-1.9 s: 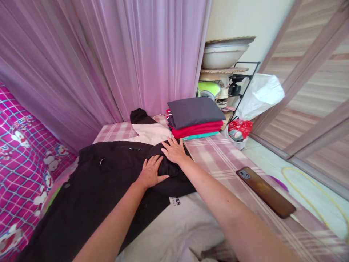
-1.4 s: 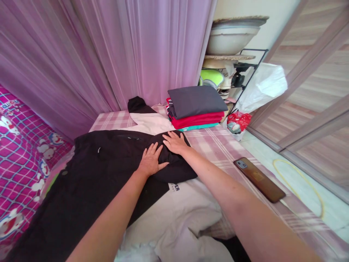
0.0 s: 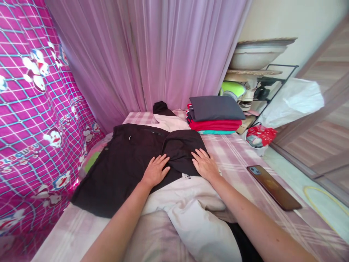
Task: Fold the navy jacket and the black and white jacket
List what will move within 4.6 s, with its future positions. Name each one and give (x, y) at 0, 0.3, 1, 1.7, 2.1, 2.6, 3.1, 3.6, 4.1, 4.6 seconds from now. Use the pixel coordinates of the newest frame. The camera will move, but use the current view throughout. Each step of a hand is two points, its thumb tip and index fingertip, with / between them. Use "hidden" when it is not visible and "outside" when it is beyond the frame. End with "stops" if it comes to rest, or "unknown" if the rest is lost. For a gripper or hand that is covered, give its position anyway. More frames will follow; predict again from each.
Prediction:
right hand: (194, 159)/(191, 153) (195, 159)/(191, 153) (195, 158)/(191, 153) (195, 158)/(191, 153) (195, 158)/(191, 153) (195, 158)/(192, 153) (195, 158)/(192, 153) (193, 157)/(191, 150) (198, 152)/(196, 148) (199, 156)/(197, 150)

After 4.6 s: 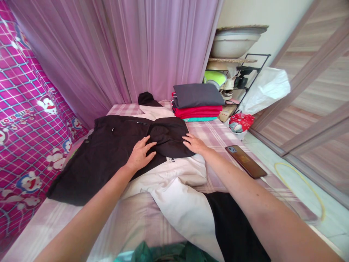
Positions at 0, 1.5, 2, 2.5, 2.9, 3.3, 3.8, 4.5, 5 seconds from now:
black and white jacket: (136, 156) (133, 149) (130, 149) (127, 150) (130, 150) (131, 150) (128, 151) (131, 150) (131, 152)
left hand: (155, 152)/(156, 144) (156, 150)/(153, 150) (144, 145)/(144, 146) (126, 138)/(127, 139) (125, 140)/(111, 137) (126, 147)/(123, 139) (161, 144)/(160, 136) (149, 134)/(146, 128) (143, 129)/(135, 126)
right hand: (183, 142)/(182, 137) (200, 174)/(192, 150) (202, 135)/(199, 135) (157, 112)/(158, 107) (173, 141)/(175, 143) (180, 142)/(179, 142) (163, 148)/(162, 138) (167, 144)/(165, 137) (167, 144)/(166, 137)

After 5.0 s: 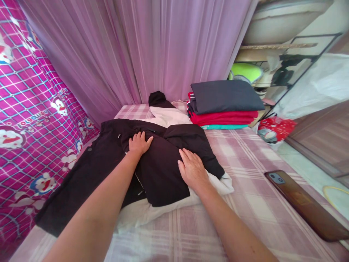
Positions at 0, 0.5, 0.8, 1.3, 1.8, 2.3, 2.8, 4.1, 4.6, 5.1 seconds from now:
black and white jacket: (136, 166) (133, 167) (129, 171) (125, 171) (129, 168) (131, 169) (130, 169) (135, 168) stops
left hand: (152, 137)/(143, 132) (159, 162)/(158, 149) (167, 190)/(164, 166) (167, 189)/(165, 166) unknown
right hand: (180, 161)/(179, 150) (180, 160)/(179, 150) (171, 165)/(169, 152) (192, 163)/(192, 151) (169, 157)/(169, 147) (173, 150)/(171, 144) stops

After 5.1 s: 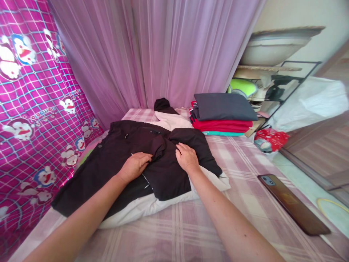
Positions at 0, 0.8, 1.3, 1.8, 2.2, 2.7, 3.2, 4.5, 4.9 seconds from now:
left hand: (148, 162)/(151, 163) (129, 129)/(127, 128) (135, 132)/(133, 134) (143, 126)/(140, 130) (140, 126)/(138, 129) (146, 131)/(145, 127) (166, 163)/(164, 150) (162, 147)/(157, 141) (142, 148)/(137, 143)
right hand: (177, 150)/(175, 146) (177, 150)/(175, 146) (177, 150)/(175, 146) (177, 150)/(175, 146) (177, 151)/(174, 146) (177, 150)/(175, 146) (176, 161)/(174, 149) (185, 168)/(184, 157) (185, 169)/(184, 158)

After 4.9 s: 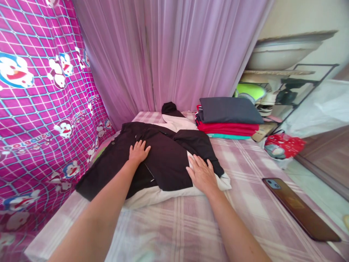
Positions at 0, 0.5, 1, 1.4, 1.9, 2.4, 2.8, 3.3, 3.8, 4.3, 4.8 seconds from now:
black and white jacket: (153, 159) (151, 160) (150, 161) (150, 160) (150, 160) (148, 161) (147, 162) stops
left hand: (150, 147)/(145, 142) (143, 152)/(142, 147) (141, 152)/(142, 148) (142, 151)/(140, 146) (142, 151)/(141, 146) (144, 152)/(142, 148) stops
right hand: (189, 167)/(188, 157) (190, 167)/(189, 158) (191, 168)/(189, 158) (191, 168)/(190, 158) (191, 167)/(190, 159) (196, 171)/(195, 169) (204, 175)/(201, 180) (209, 187)/(207, 184) (218, 200)/(220, 202) (217, 197)/(211, 191) (215, 192)/(216, 196)

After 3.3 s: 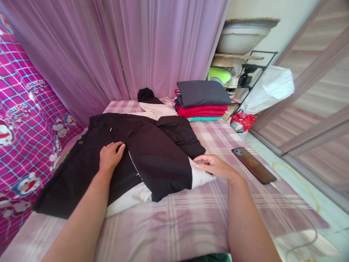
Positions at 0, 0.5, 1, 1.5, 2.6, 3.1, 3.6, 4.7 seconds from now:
black and white jacket: (127, 156) (127, 157) (126, 157) (127, 157) (130, 157) (132, 158) (135, 158) (138, 159)
left hand: (123, 146)/(123, 144) (123, 146)/(124, 144) (123, 147)/(123, 144) (123, 146)/(123, 143) (123, 147)/(123, 143) (122, 147)/(123, 143) (123, 147)/(123, 144) (128, 160)/(129, 154)
right hand: (194, 167)/(191, 164) (202, 176)/(204, 177) (200, 173)/(195, 169) (199, 170)/(200, 172) (196, 163)/(196, 163) (205, 164)/(211, 170) (199, 153)/(201, 157) (198, 151)/(201, 153)

